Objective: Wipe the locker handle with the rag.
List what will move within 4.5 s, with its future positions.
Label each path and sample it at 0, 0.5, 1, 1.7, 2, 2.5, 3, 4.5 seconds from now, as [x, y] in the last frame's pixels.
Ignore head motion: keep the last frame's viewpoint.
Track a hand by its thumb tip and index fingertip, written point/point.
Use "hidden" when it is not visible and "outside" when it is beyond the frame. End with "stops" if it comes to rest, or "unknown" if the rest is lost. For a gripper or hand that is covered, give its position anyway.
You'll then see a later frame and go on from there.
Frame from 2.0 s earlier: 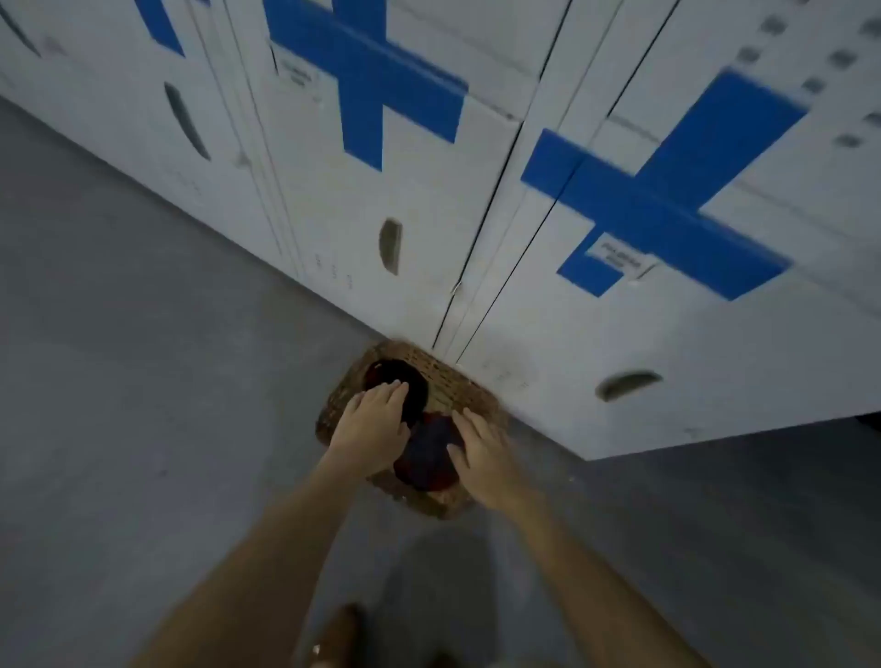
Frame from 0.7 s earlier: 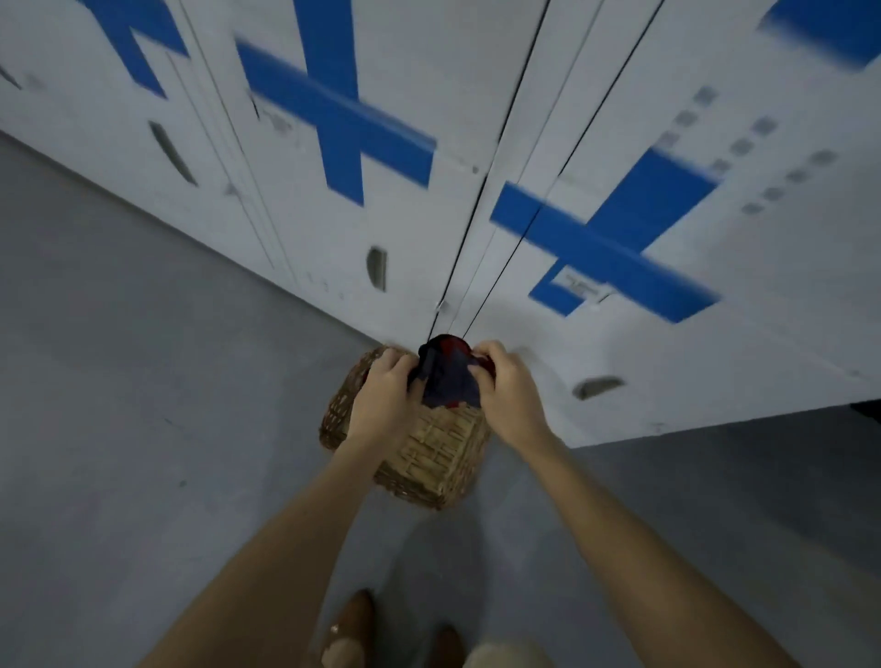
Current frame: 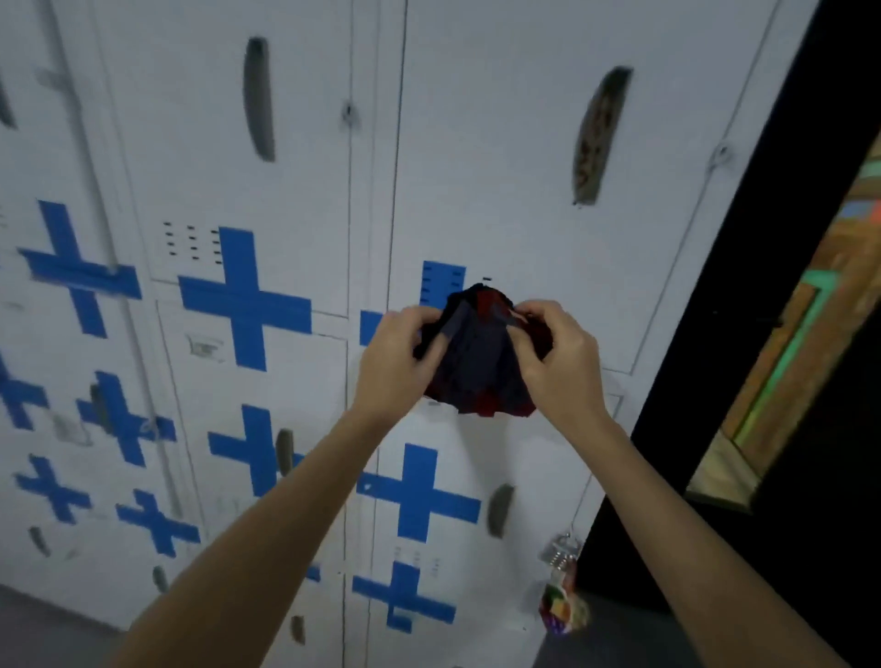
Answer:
red and navy patchwork rag: [482, 353] [589, 224] [606, 199] [611, 220] [622, 184] [594, 217] [598, 233] [637, 186]
left hand: [441, 333]/[440, 320] [556, 185]/[552, 165] [556, 189]/[576, 166] [560, 188]/[569, 125] [567, 209]/[564, 121] [565, 214]/[562, 117] stops
right hand: [512, 326]/[511, 309] [658, 211]/[619, 214] [584, 214]/[628, 165] [621, 212]/[612, 192] [633, 184]/[629, 154] [610, 214]/[601, 187] [595, 221]/[596, 203] [648, 184]/[634, 154]

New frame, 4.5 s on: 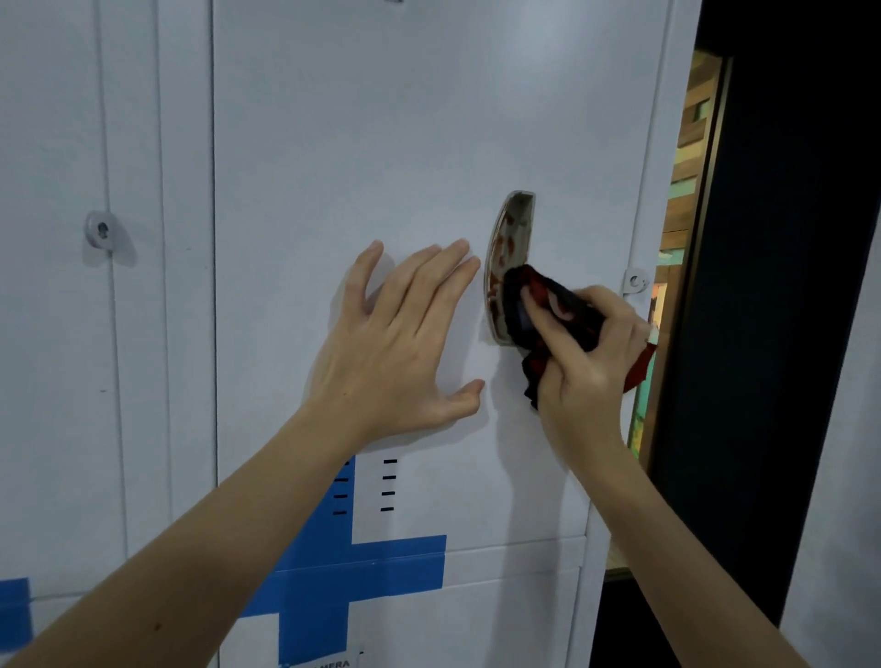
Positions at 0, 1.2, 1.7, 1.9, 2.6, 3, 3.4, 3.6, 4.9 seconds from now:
red and navy patchwork rag: [556, 328] [528, 350] [523, 356] [524, 343] [522, 368] [522, 375] [525, 379] [557, 348] [555, 306]
left hand: [474, 371]/[451, 253] [476, 369]/[448, 255] [479, 369]/[446, 254] [474, 371]/[447, 254] [479, 367]/[445, 254] [481, 367]/[444, 253] [478, 366]/[444, 256] [473, 371]/[445, 256] [478, 320]/[449, 201]
right hand: [558, 320]/[540, 289] [520, 341]/[508, 303] [517, 340]/[502, 313] [518, 322]/[501, 298] [513, 354]/[503, 322] [514, 366]/[503, 331] [520, 358]/[504, 333] [559, 330]/[535, 304] [559, 294]/[531, 255]

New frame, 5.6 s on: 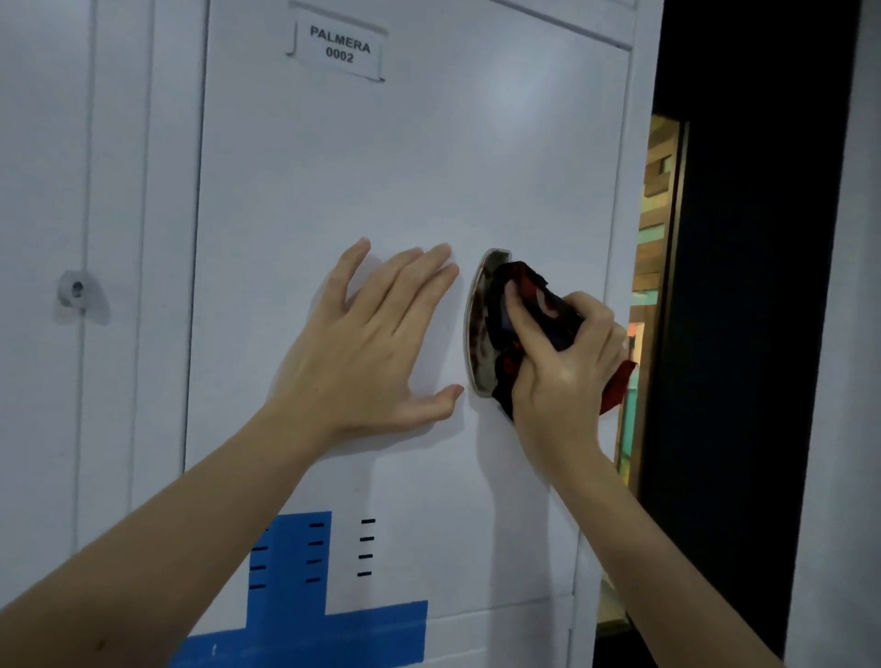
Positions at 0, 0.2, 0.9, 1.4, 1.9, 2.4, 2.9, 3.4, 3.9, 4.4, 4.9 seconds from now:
red and navy patchwork rag: [537, 331] [535, 363] [534, 368] [543, 342] [527, 330] [539, 335] [536, 296] [529, 303] [537, 298] [525, 307] [525, 320]
right hand: [538, 327]/[517, 282] [537, 351]/[517, 311] [533, 347]/[516, 310] [548, 326]/[527, 282] [536, 310]/[510, 264] [548, 322]/[520, 275] [547, 285]/[518, 231] [539, 281]/[505, 240] [543, 269]/[510, 234] [522, 280]/[488, 249] [519, 289]/[488, 258]

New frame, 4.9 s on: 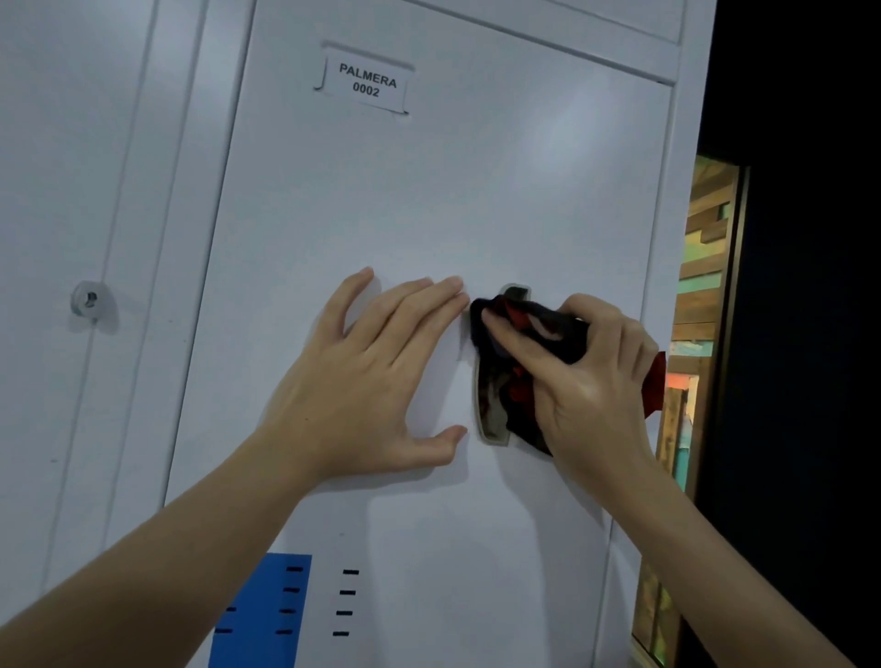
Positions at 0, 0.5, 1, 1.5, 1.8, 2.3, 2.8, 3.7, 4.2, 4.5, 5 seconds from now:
red and navy patchwork rag: [542, 362] [544, 383] [542, 366] [533, 415] [530, 384] [532, 409] [542, 438] [542, 483] [556, 454] [527, 419] [524, 439]
right hand: [536, 327]/[505, 293] [536, 344]/[496, 316] [526, 327]/[491, 299] [514, 377]/[477, 350] [517, 350]/[481, 319] [518, 366]/[477, 342] [525, 398]/[493, 369] [524, 450]/[500, 417] [552, 419]/[521, 384] [533, 391]/[507, 362] [507, 409]/[495, 385]

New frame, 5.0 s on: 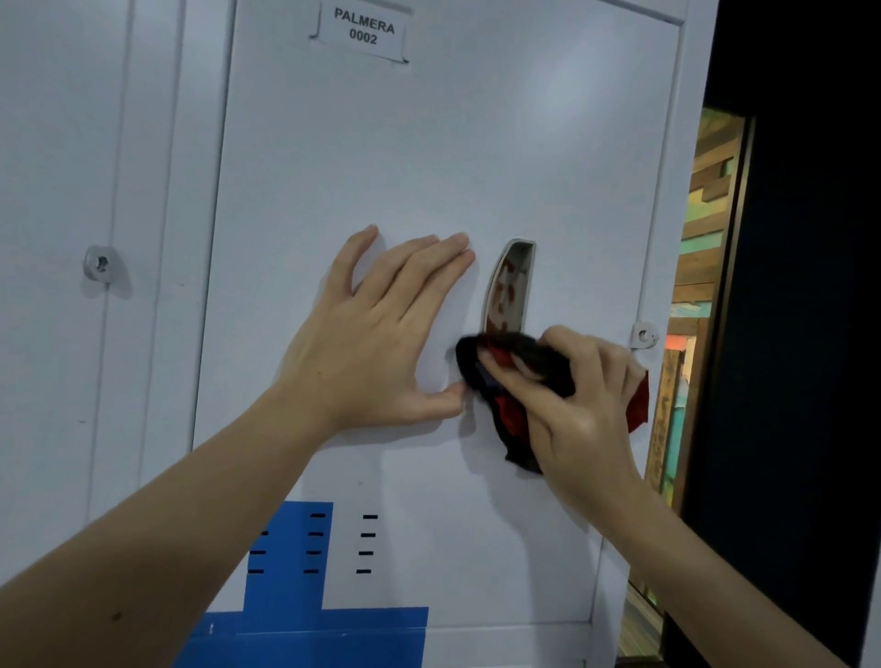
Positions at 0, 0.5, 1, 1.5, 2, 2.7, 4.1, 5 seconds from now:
red and navy patchwork rag: [531, 390] [564, 366] [561, 379] [537, 325] [530, 344] [493, 317] [413, 332] [415, 322]
left hand: [468, 371]/[450, 247] [463, 375]/[448, 250] [466, 374]/[448, 252] [465, 361]/[451, 248] [485, 349]/[446, 329] [478, 215]/[468, 214] [437, 313]/[477, 297] [481, 365]/[480, 325]
right hand: [514, 363]/[502, 340] [559, 340]/[539, 309] [556, 352]/[526, 315] [541, 295]/[509, 253] [529, 318]/[529, 246] [558, 349]/[528, 323] [559, 317]/[559, 263] [562, 317]/[561, 263]

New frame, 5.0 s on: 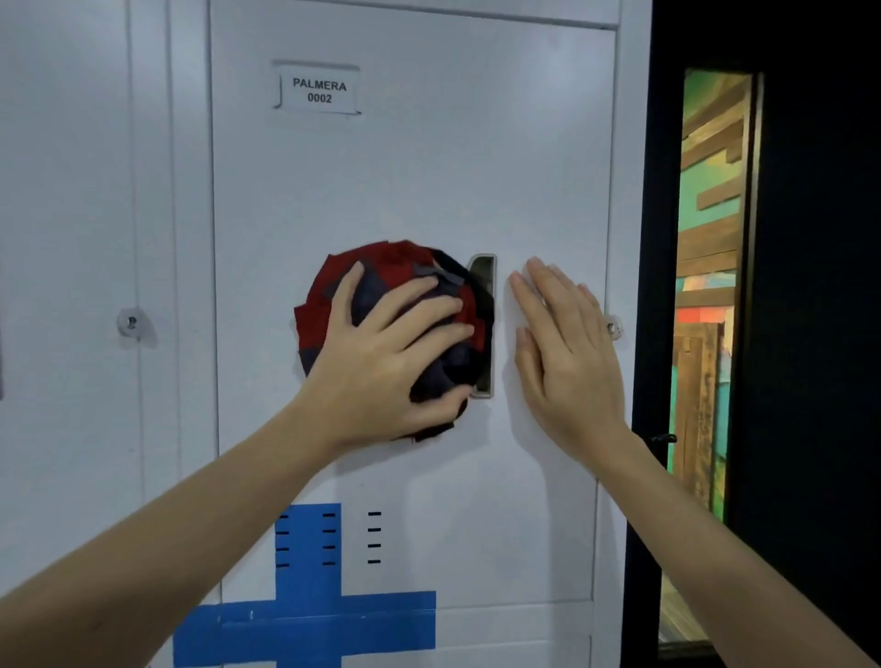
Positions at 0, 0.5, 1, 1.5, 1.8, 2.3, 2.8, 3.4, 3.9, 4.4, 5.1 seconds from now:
red and navy patchwork rag: [395, 339] [391, 339] [396, 298] [401, 308] [400, 302] [398, 326] [396, 312] [405, 344] [404, 357] [406, 317] [405, 350]
left hand: [457, 372]/[457, 334] [446, 314]/[459, 315] [450, 271]/[452, 280] [460, 280]/[443, 299] [449, 276]/[445, 285] [448, 296]/[453, 305] [435, 295]/[450, 295] [445, 317]/[439, 327] [443, 330]/[448, 327] [453, 291]/[453, 301] [409, 349]/[450, 332]

